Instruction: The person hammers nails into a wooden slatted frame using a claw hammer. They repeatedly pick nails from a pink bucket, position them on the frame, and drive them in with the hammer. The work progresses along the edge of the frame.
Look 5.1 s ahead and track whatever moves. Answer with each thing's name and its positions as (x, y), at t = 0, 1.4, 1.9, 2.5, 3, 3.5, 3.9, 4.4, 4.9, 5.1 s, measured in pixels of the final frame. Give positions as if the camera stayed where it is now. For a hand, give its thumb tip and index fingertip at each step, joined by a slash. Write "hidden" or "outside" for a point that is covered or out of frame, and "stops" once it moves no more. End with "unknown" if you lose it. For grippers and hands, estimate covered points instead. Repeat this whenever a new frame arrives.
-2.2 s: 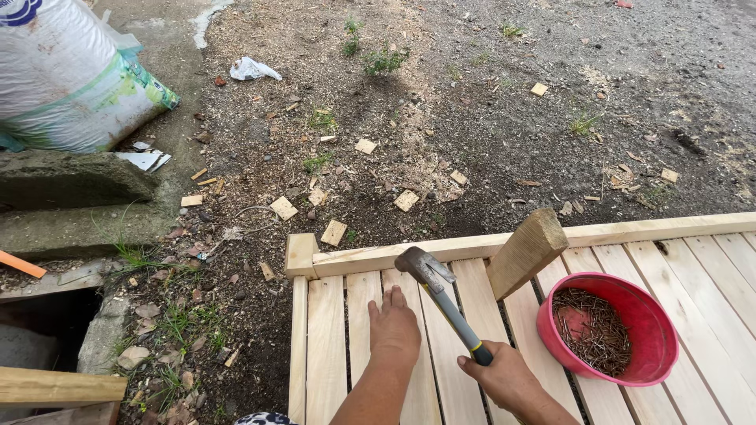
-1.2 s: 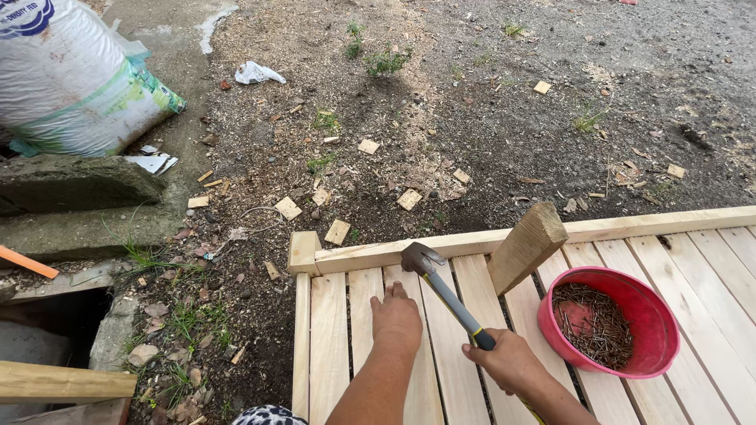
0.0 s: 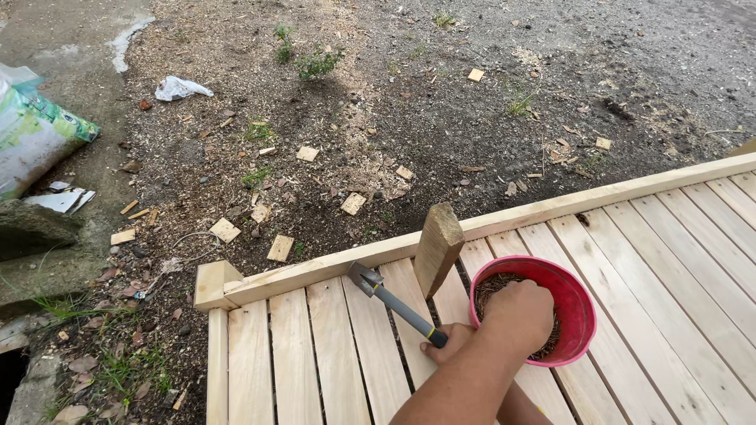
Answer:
claw hammer with grey and yellow handle: (419, 323) (419, 323) (442, 316) (448, 327) (450, 336) (457, 339) (449, 343) (449, 329) (438, 324) (441, 316)
small metal nail: hidden (498, 282) (373, 250) (379, 283) (380, 286) (383, 283) (387, 279) (392, 274) hidden hidden
left hand: (534, 317)/(536, 314) (506, 300)/(506, 283) (371, 249)/(371, 242) (375, 285)/(374, 281) (379, 287)/(378, 282) (381, 288)/(381, 283) (377, 288)/(381, 283) (376, 339)/(372, 309) (374, 332)/(375, 299) (378, 322)/(376, 296)
right hand: (424, 351)/(438, 351) (428, 350)/(436, 343) (440, 345)/(461, 354) (449, 367)/(469, 379) (453, 376)/(471, 383) (457, 377)/(473, 385) (450, 379)/(471, 385) (438, 361)/(454, 375) (438, 355)/(461, 365) (444, 347)/(465, 358)

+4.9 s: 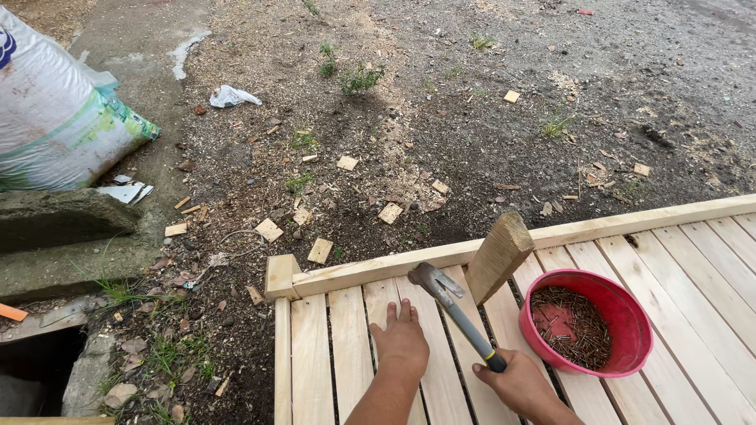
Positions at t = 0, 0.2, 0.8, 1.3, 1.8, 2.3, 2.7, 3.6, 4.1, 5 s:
left hand: (410, 340)/(410, 307) (413, 330)/(411, 305) (414, 334)/(413, 307) (413, 329)/(413, 305) (411, 329)/(412, 304) (410, 329)/(412, 305) (406, 328)/(411, 306) (407, 318)/(408, 301) (399, 324)/(409, 305) (399, 327)/(409, 304)
right hand: (474, 368)/(496, 381) (479, 360)/(500, 374) (477, 365)/(499, 376) (477, 358)/(492, 368) (473, 359)/(491, 371) (479, 360)/(496, 370) (476, 364)/(492, 374) (475, 372)/(491, 385) (474, 376)/(488, 388) (472, 356)/(487, 367)

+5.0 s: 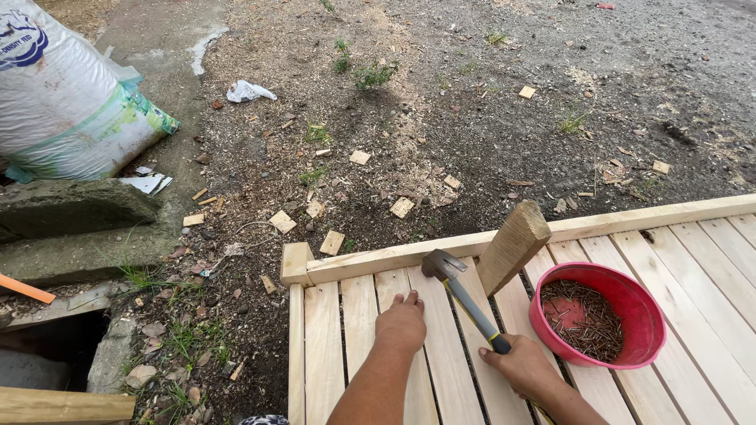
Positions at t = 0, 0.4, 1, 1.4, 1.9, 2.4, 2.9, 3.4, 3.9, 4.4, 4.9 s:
claw hammer with grey and yellow handle: (480, 320) (481, 321) (513, 332) (500, 338) (488, 345) (495, 341) stops
left hand: (409, 320)/(419, 298) (407, 323)/(420, 300) (401, 323)/(412, 301) (453, 275)/(450, 277) (540, 335)/(556, 318) (579, 353)/(578, 349) (578, 353)/(579, 353) (565, 306)/(567, 301) (582, 275)/(583, 272) (614, 291)/(616, 289) (611, 249)/(616, 241)
right hand: (482, 350)/(497, 361) (484, 354)/(503, 368) (507, 362)/(518, 364) (495, 364)/(505, 362) (490, 379)/(510, 363) (472, 383)/(496, 341) (481, 381)/(504, 337) (475, 385)/(493, 340) (487, 374)/(498, 336) (486, 352)/(502, 315) (490, 360)/(498, 321)

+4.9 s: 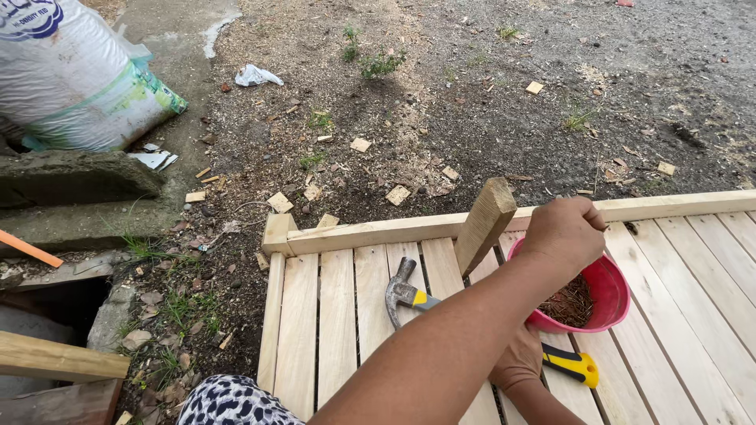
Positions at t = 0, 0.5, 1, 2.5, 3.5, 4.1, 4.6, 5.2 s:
claw hammer with grey and yellow handle: (435, 305) (435, 305) (435, 305) (435, 305) (435, 305) (460, 319) (463, 327) (507, 337)
small metal nail: hidden (378, 284) (399, 297) (466, 294) (442, 278) (400, 291) (396, 273) (450, 270)
left hand: (593, 238)/(598, 231) (372, 277)/(374, 276) (386, 292)/(392, 289) (452, 306)/(465, 278) (430, 282)/(441, 280) (401, 281)/(402, 281) (391, 267)/(390, 265) (449, 269)/(447, 268)
right hand: (472, 347)/(484, 310) (467, 331)/(485, 301) (447, 291)/(444, 290) (472, 305)/(464, 292) (450, 281)/(447, 273) (479, 335)/(469, 316) (473, 351)/(480, 342) (504, 353)/(523, 341)

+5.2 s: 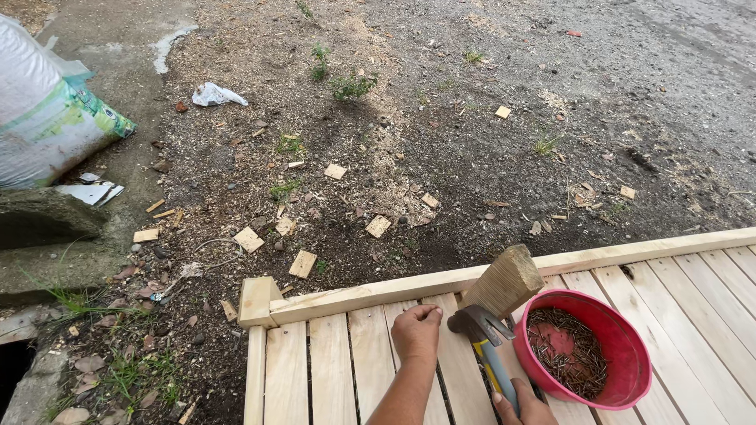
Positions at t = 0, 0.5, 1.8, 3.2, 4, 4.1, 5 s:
claw hammer with grey and yellow handle: (502, 380) (497, 380) (489, 387) (488, 382) (496, 367) (492, 368) (485, 364)
left hand: (437, 307)/(434, 306) (436, 315)/(435, 311) (426, 310)/(426, 305) (432, 313)/(433, 310) (418, 356)/(419, 318) (420, 360)/(417, 319) (421, 352)/(418, 312)
right hand: (494, 390)/(511, 374) (489, 395)/(504, 391) (479, 413)/(498, 410) (481, 407)/(498, 395) (485, 388)/(500, 380) (481, 387)/(494, 384) (473, 378)/(492, 379)

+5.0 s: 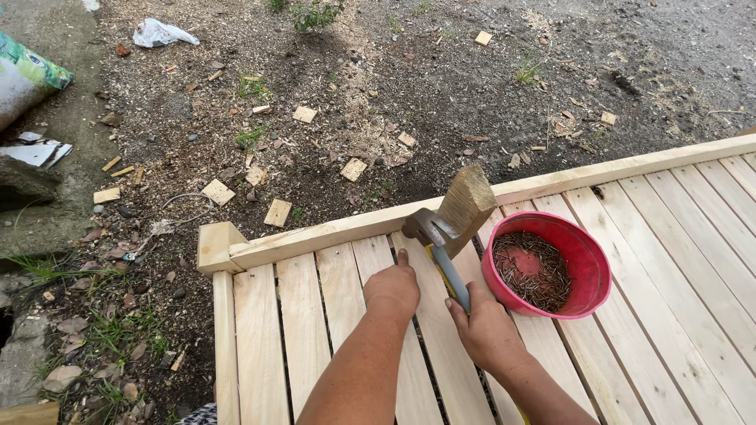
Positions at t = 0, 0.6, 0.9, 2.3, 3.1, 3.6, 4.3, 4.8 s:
claw hammer with grey and yellow handle: (457, 284) (453, 280) (453, 283) (428, 280) (419, 261) (429, 285) (428, 282) (435, 275)
small metal nail: hidden hidden hidden hidden hidden hidden (513, 274) (324, 213)
left hand: (401, 283)/(397, 247) (402, 278)/(398, 245) (400, 271)/(399, 245) (368, 280)/(369, 269) (490, 260)/(489, 246) (520, 272)/(524, 264) (507, 274)/(515, 270) (324, 219)/(325, 204)
right hand: (449, 300)/(467, 300) (446, 296)/(465, 298) (444, 298)/(464, 302) (425, 298)/(444, 298) (431, 299)/(436, 293) (418, 298)/(439, 292) (420, 302)/(445, 299) (421, 284)/(434, 305)

